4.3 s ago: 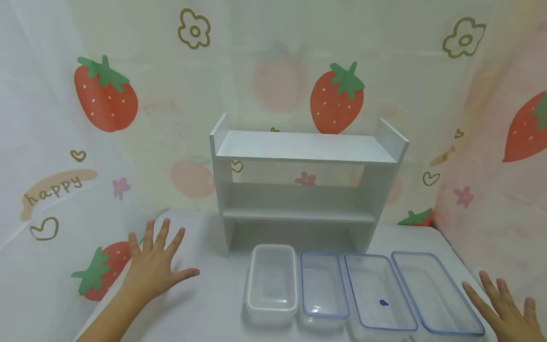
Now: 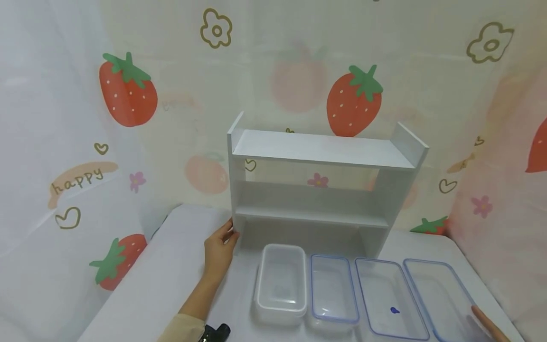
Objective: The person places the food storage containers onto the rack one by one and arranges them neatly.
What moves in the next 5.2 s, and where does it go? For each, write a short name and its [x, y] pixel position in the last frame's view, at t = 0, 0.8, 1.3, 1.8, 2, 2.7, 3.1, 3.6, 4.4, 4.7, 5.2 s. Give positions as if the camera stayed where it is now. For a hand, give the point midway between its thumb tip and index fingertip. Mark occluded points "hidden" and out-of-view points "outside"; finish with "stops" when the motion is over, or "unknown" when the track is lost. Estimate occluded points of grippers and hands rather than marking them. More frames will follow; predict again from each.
large clear container with blue-rimmed lid: [444, 305] hidden hidden [461, 285] [461, 280] [456, 260] [452, 247] [441, 227] [408, 186] [395, 173] [376, 159]

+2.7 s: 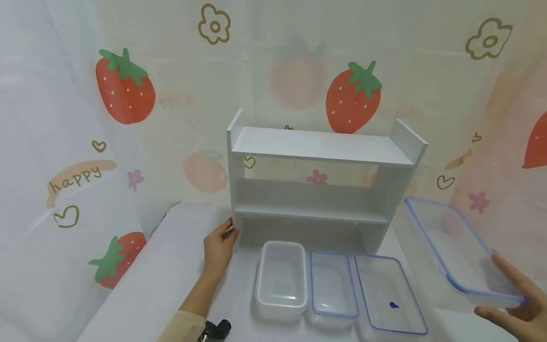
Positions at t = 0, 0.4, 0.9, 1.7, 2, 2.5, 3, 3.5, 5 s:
large clear container with blue-rimmed lid: [455, 256] [451, 243] [440, 223] [408, 183] [395, 169] [376, 156] [353, 146] [338, 138] [287, 122]
right hand: [468, 274] [467, 264] [461, 244] [428, 202] [413, 188] [389, 169] [362, 155] [346, 144] [290, 126]

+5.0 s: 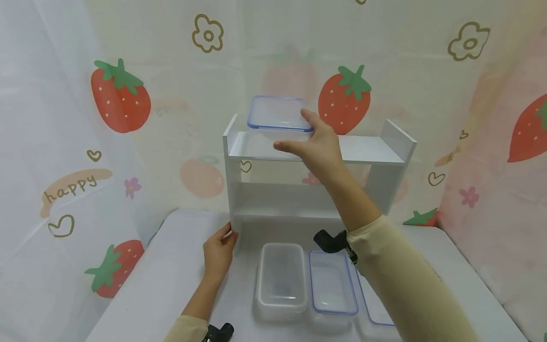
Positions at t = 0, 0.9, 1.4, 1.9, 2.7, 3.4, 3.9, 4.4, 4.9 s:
large clear container with blue-rimmed lid: [281, 124] [267, 128] stops
right hand: [284, 129] [273, 132] [271, 132] [271, 132] [278, 142] [292, 170] [310, 195] [328, 219] [349, 240]

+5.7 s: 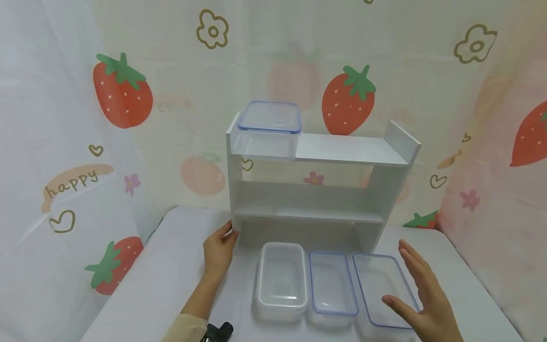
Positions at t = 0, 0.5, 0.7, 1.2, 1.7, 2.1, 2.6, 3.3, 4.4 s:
clear container with blue vent on lid: [386, 294] [386, 294] [386, 294] [386, 294] [386, 294] [386, 294] [391, 296] [391, 294] [400, 284]
right hand: [379, 268] [388, 277] [390, 278] [389, 283] [383, 291] [382, 292] [383, 296] [382, 294] [389, 293]

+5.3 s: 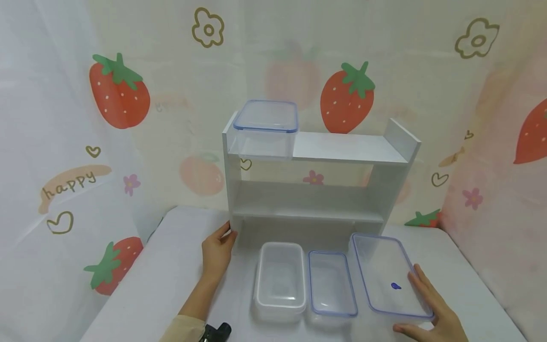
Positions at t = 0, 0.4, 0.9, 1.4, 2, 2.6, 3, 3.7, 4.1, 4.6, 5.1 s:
clear container with blue vent on lid: [389, 282] [389, 276] [386, 271] [385, 262] [389, 253] [398, 237] [399, 227] [404, 205] [410, 190] [406, 174] [401, 162]
right hand: [387, 287] [388, 284] [386, 279] [386, 270] [390, 262] [400, 249] [404, 242] [411, 220] [419, 205] [416, 181] [410, 169]

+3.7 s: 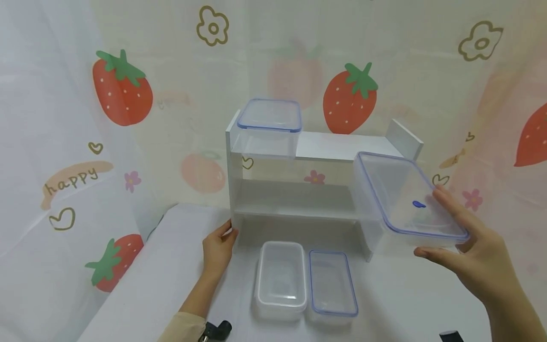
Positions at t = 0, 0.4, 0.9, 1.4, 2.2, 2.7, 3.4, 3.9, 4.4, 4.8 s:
clear container with blue vent on lid: [406, 205] [412, 191] [409, 175] [404, 163] [392, 149] [387, 142] [381, 137] [376, 134] [373, 132] [371, 132]
right hand: [413, 221] [422, 206] [418, 182] [413, 170] [400, 152] [393, 145] [385, 139] [380, 135] [376, 132] [375, 131]

